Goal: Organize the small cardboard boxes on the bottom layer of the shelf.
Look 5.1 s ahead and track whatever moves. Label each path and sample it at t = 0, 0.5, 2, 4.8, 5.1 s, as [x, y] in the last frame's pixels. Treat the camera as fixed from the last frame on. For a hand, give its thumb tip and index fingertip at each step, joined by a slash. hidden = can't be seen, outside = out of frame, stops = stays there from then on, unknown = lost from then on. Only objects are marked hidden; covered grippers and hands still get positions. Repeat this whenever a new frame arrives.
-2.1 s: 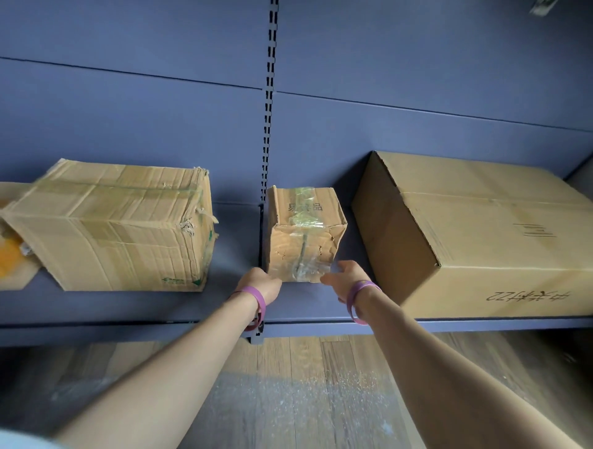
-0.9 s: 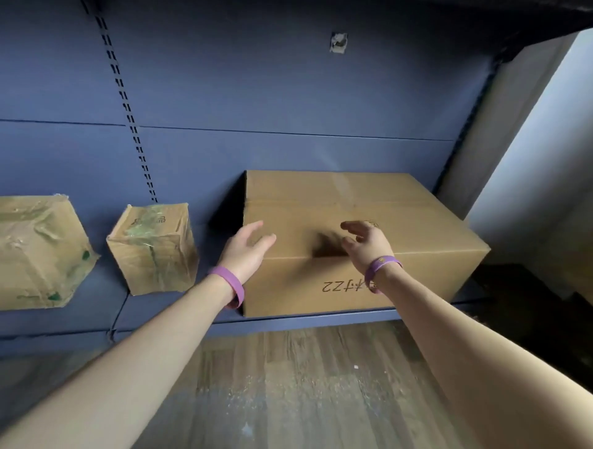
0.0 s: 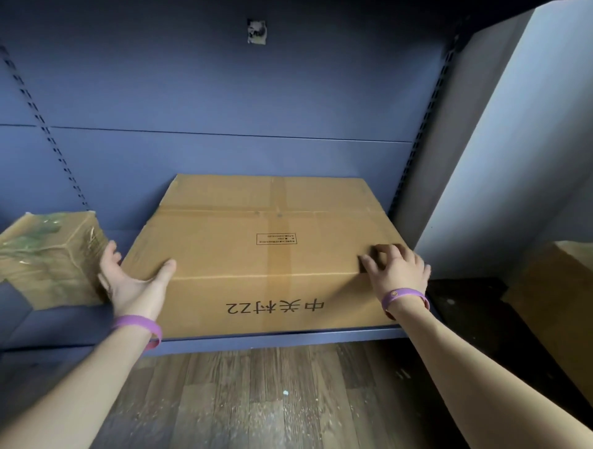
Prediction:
large flat cardboard box with Chinese print: [273, 255] [273, 266] [294, 308] [294, 302] [325, 298]
left hand: [171, 263]/[118, 244] [156, 278]/[118, 291] [166, 311]/[110, 322] unknown
right hand: [362, 253]/[376, 248] [386, 273]/[419, 279] [503, 363]/[464, 364] [409, 284]/[451, 251] [460, 286]/[523, 265]

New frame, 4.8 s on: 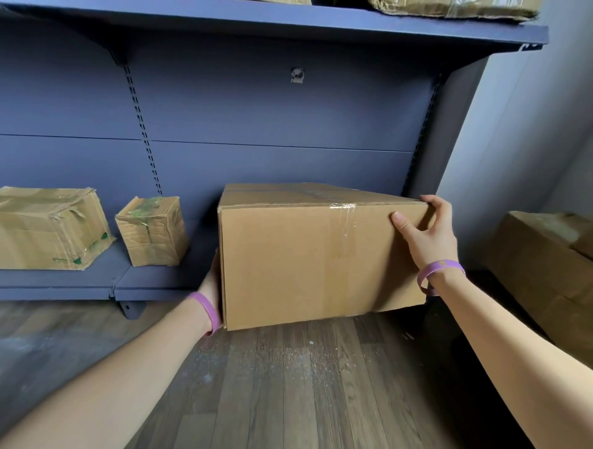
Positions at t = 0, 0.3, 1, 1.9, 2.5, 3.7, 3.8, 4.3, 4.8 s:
large flat cardboard box with Chinese print: [322, 255] [346, 248] [296, 250] [313, 255] [351, 255] [324, 242] [319, 243] [313, 246] [315, 248]
right hand: [394, 213]/[420, 198] [419, 207]/[457, 199] [364, 203]/[396, 194] [374, 205]/[354, 206] [326, 201]/[328, 210] [424, 226]/[450, 217] [421, 229]/[451, 218] [412, 237]/[452, 237] [426, 244]/[442, 251]

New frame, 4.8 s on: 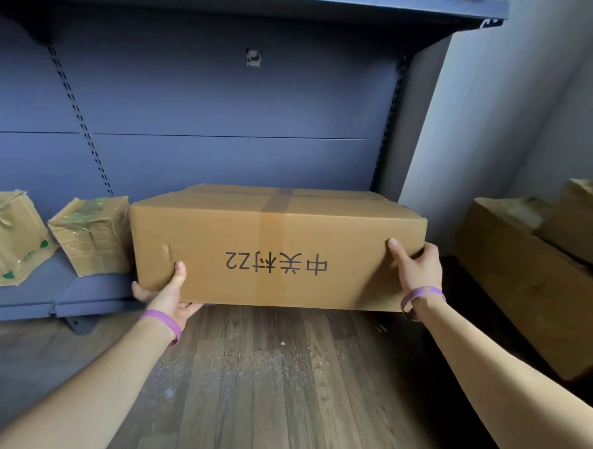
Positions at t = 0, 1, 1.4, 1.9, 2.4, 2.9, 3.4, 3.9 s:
large flat cardboard box with Chinese print: [276, 248] [270, 240] [278, 252] [282, 260] [283, 275] [285, 286] [285, 253] [279, 252]
left hand: [185, 262]/[153, 272] [212, 246]/[206, 264] [143, 232]/[133, 257] [139, 225]/[139, 244] [154, 240]/[146, 266] [168, 273]/[159, 258] [161, 231]/[139, 237] [70, 171]/[123, 208]
right hand: [392, 238]/[410, 244] [386, 232]/[405, 236] [399, 248]/[420, 245] [411, 255]/[431, 247] [425, 255]/[418, 260] [401, 264]/[404, 281] [405, 254]/[414, 244] [407, 266]/[421, 223]

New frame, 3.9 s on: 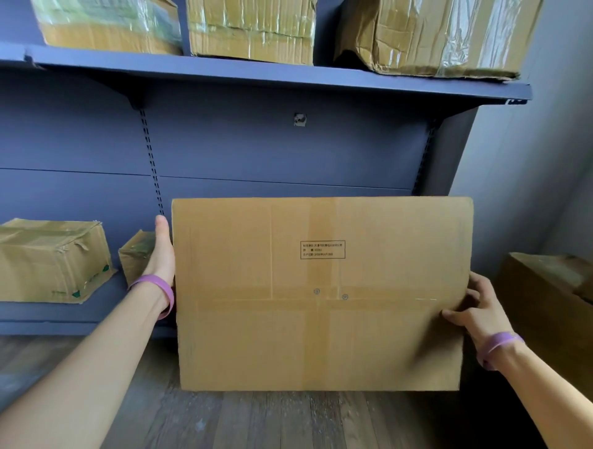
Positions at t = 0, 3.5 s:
large flat cardboard box with Chinese print: [321, 293] [319, 277]
left hand: [160, 214]/[188, 244] [178, 271]/[184, 267]
right hand: [442, 315]/[455, 274] [470, 255]/[444, 283]

